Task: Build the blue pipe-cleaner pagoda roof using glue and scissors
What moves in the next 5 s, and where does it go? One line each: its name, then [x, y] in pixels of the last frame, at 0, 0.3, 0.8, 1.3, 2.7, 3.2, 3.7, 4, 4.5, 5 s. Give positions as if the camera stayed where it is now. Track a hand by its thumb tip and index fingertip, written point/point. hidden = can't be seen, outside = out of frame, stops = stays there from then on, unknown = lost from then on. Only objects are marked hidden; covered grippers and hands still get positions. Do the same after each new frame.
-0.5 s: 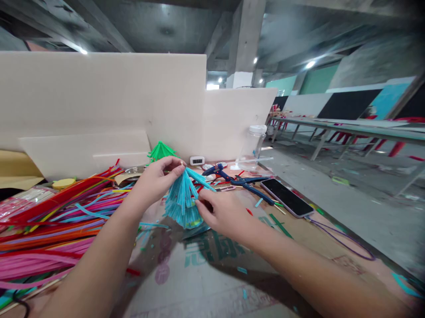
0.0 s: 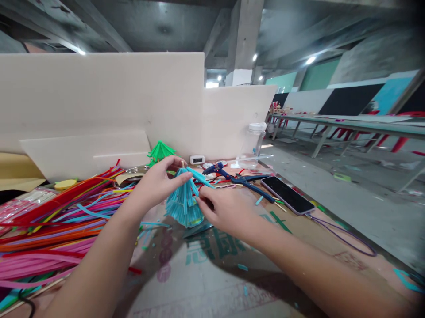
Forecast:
left hand: [192, 173]/[186, 167] [195, 179]/[189, 168] [194, 179]/[188, 168] [191, 176]/[188, 168] [187, 180]/[186, 168] [187, 181]/[187, 168] [193, 177]/[188, 168] [189, 175]/[186, 167] stops
right hand: [200, 199]/[204, 204] [199, 198]/[203, 201] [201, 202]/[202, 204] [198, 198]/[202, 200] [199, 205]/[201, 206] [199, 202]/[202, 204] [198, 201]/[201, 202] [196, 209]/[203, 217] [190, 201]/[196, 208] [189, 202]/[193, 203]

